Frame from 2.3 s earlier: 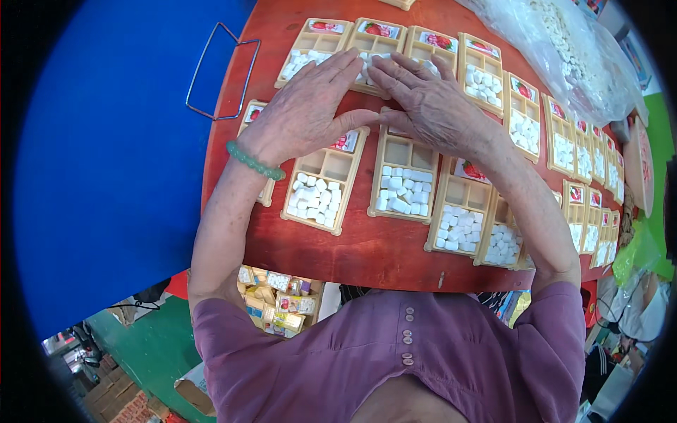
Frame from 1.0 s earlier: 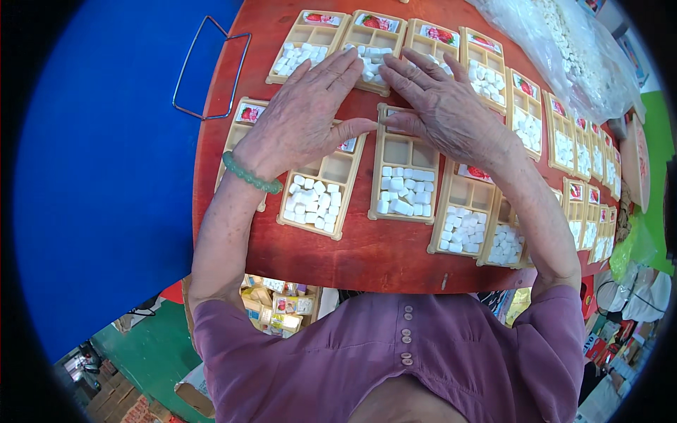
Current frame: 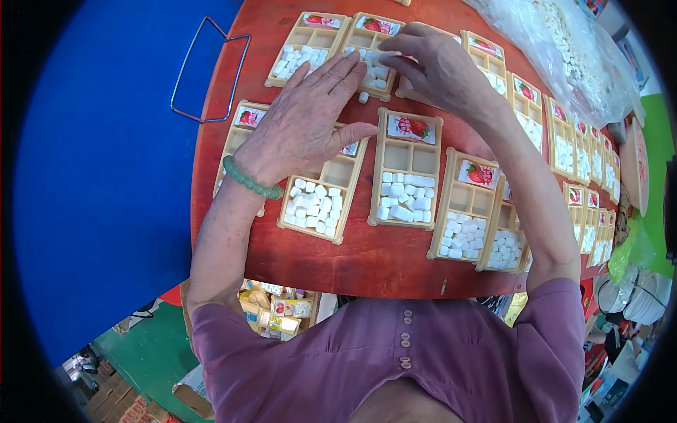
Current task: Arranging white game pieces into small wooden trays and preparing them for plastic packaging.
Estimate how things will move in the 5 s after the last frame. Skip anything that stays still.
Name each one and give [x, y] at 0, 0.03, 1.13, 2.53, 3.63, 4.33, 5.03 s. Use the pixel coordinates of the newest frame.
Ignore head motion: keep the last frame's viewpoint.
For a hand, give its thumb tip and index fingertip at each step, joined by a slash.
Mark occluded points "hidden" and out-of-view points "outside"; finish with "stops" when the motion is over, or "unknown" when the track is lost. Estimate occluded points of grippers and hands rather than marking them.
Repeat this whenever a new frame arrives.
right hand: [392, 63]/[389, 47] [389, 59]/[386, 45] [423, 47]/[416, 52] [382, 50]/[381, 40] [387, 58]/[392, 52] [387, 58]/[389, 54] [393, 58]/[394, 56]

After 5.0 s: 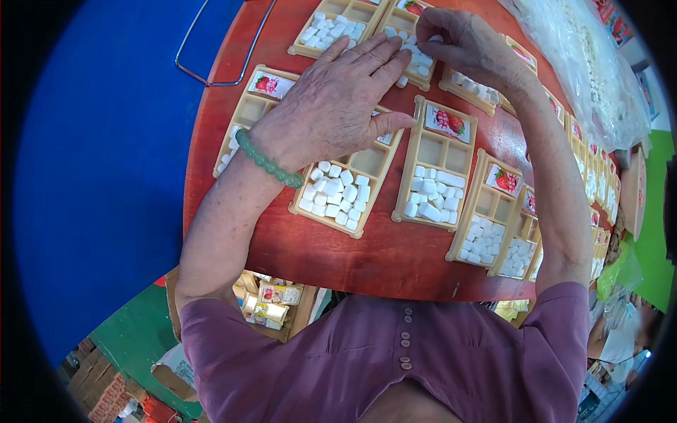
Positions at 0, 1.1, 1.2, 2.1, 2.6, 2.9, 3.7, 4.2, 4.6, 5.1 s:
small white cylindrical piece: [402, 81] [402, 81] [402, 81] [402, 81] [402, 81] [402, 81] [402, 81] [399, 82] [449, 72] [495, 67]
right hand: [431, 46]/[431, 45] [428, 49]/[429, 46] [428, 48]/[430, 46] [434, 45]/[427, 39] [430, 42]/[429, 35] [437, 38]/[437, 33] [432, 39]/[428, 36] [421, 86]/[399, 75] [418, 84]/[414, 76] [497, 68]/[495, 62]

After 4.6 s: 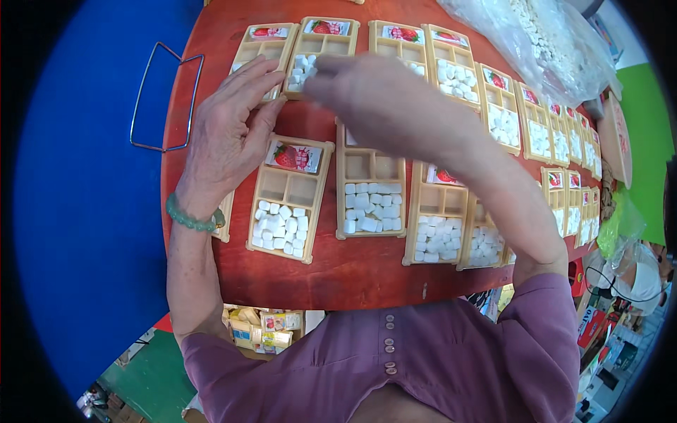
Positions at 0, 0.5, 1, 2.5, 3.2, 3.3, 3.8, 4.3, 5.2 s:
small white cylindrical piece: [369, 80] [421, 58] [413, 69] hidden hidden hidden hidden hidden hidden
left hand: [270, 99]/[283, 72] [363, 117]/[379, 80] [403, 120]/[399, 74] [424, 138]/[418, 70] [441, 126]/[435, 61] [446, 123]/[438, 62] [452, 127]/[448, 67] [449, 132]/[451, 67] [446, 129]/[464, 78]
right hand: [337, 103]/[331, 97] [424, 59]/[423, 53] [421, 71]/[422, 65] [442, 118]/[442, 110] [480, 77]/[478, 78] [469, 76]/[470, 75] [465, 81]/[466, 78] [467, 79]/[472, 83] [476, 79]/[479, 78]

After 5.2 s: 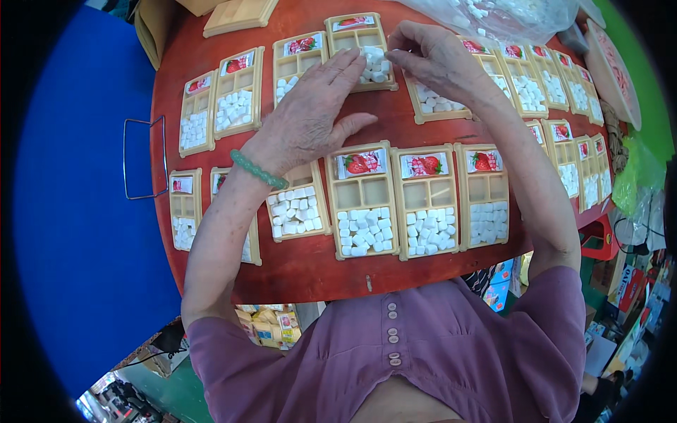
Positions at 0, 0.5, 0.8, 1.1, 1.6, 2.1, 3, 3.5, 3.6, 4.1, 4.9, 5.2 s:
small white cylindrical piece: hidden hidden hidden hidden hidden hidden [374, 81] [351, 57] [348, 64] [306, 117] [333, 153] [317, 146]
small white cylindrical piece: hidden hidden hidden hidden hidden hidden [387, 77] [362, 59] [363, 56] [312, 101] [342, 143] [324, 137]
wooden tray with strawberry label and white pieces: [361, 52] [361, 52] [361, 52] [361, 52] [361, 52] [361, 52] [361, 52] [361, 52] [361, 52] [361, 52] [356, 63] [358, 67]
left hand: [366, 117]/[365, 60] [363, 95]/[361, 79] [364, 102]/[366, 83] [360, 95]/[362, 85] [353, 88]/[357, 81] [347, 104]/[355, 98] [338, 89]/[347, 80] [338, 32]/[364, 46] [323, 29]/[359, 41] [293, 85]/[323, 73] [328, 112]/[360, 114] [321, 103]/[343, 107]
right hand: [388, 53]/[395, 50] [382, 79]/[379, 72] [382, 80]/[381, 72] [386, 78]/[387, 67] [388, 78]/[384, 71] [384, 78]/[388, 76] [377, 85]/[383, 79] [370, 63]/[372, 62] [352, 66]/[362, 62] [372, 84]/[375, 73] [381, 101]/[367, 55] [381, 121]/[366, 64]

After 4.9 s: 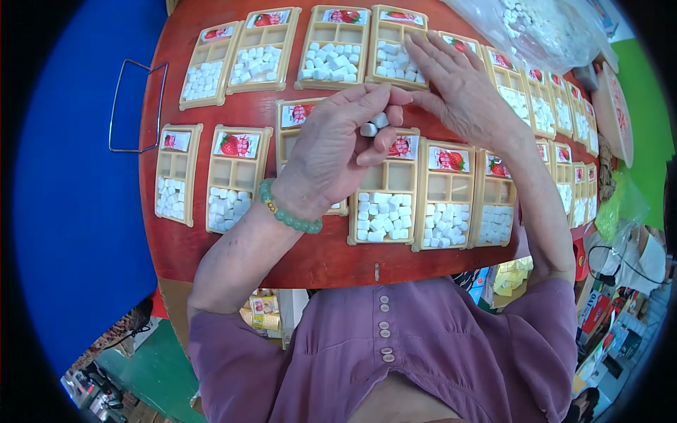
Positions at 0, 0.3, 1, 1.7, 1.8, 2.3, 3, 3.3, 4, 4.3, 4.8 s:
small white cylindrical piece: [368, 129] [353, 118] [325, 95] [327, 94] [332, 99] [339, 103] [336, 107] [336, 110] [342, 108] [333, 110] [332, 109]
small white cylindrical piece: [380, 121] [363, 110] [333, 86] [337, 85] [343, 91] [349, 97] [346, 100] [347, 102] [352, 100] [342, 100] [343, 100]
left hand: [374, 85]/[403, 96] [370, 74]/[389, 84] [332, 50]/[354, 54] [339, 53]/[356, 59] [347, 60]/[366, 61] [360, 67]/[374, 69] [353, 71]/[368, 73] [355, 73]/[370, 76] [357, 73]/[372, 76] [346, 74]/[364, 76] [343, 74]/[361, 75]
right hand: [414, 89]/[409, 42] [408, 108]/[406, 50] [394, 109]/[394, 45] [407, 103]/[402, 45] [427, 88]/[425, 34] unknown

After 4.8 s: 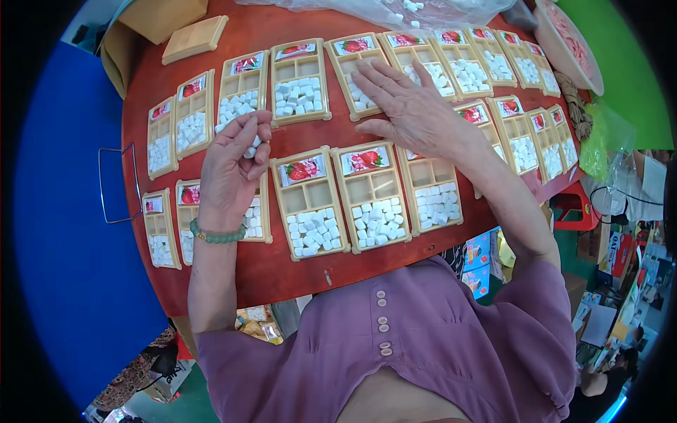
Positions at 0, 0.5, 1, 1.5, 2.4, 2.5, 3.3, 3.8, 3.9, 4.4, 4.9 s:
small white cylindrical piece: [249, 152] [249, 156] [251, 158] [251, 159] [252, 161] [253, 161] [251, 160] [239, 165] [237, 168] [246, 165] [236, 161]
small white cylindrical piece: [255, 142] [255, 146] [258, 147] [258, 149] [259, 152] [259, 152] [257, 150] [244, 155] [242, 156] [251, 155] [241, 150]
left hand: [247, 121]/[265, 115] [248, 126]/[263, 117] [252, 127]/[268, 120] [250, 129]/[268, 122] [253, 133]/[268, 125] [252, 133]/[268, 125] [250, 129]/[266, 122] [235, 133]/[252, 125] [233, 137]/[250, 129] [242, 134]/[259, 126] [229, 130]/[247, 121]

